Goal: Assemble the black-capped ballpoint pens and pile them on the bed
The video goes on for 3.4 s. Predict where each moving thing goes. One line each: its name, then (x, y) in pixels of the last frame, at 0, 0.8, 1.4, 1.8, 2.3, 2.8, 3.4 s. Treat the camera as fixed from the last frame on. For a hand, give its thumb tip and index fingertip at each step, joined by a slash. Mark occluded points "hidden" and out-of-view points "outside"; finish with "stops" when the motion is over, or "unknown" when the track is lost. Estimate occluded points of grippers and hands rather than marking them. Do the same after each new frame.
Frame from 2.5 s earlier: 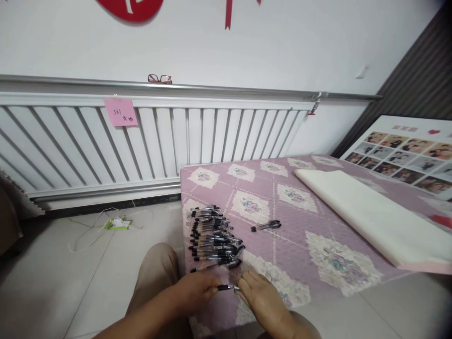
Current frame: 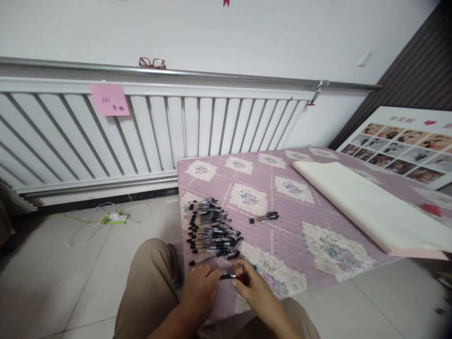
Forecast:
clear ballpoint pen with black grip: (221, 277) (221, 276) (221, 276) (224, 275) (216, 268) (218, 259) (214, 262)
black pen cap: (250, 265) (250, 265) (250, 265) (250, 265) (249, 264) (248, 263) (243, 259)
small silver pen tip: (234, 276) (240, 273) (237, 274) (238, 271) (240, 267) stops
left hand: (215, 278)/(222, 274) (215, 279)/(221, 274) (214, 279)/(222, 274) (226, 278)/(229, 274) (222, 272)/(224, 273) (227, 263)/(227, 263) (225, 281)/(228, 282)
right hand: (234, 278)/(233, 275) (239, 275)/(238, 274) (238, 277)/(236, 276) (236, 278)/(229, 276) (244, 268)/(239, 266) (254, 270)/(248, 260) (268, 238)/(265, 230)

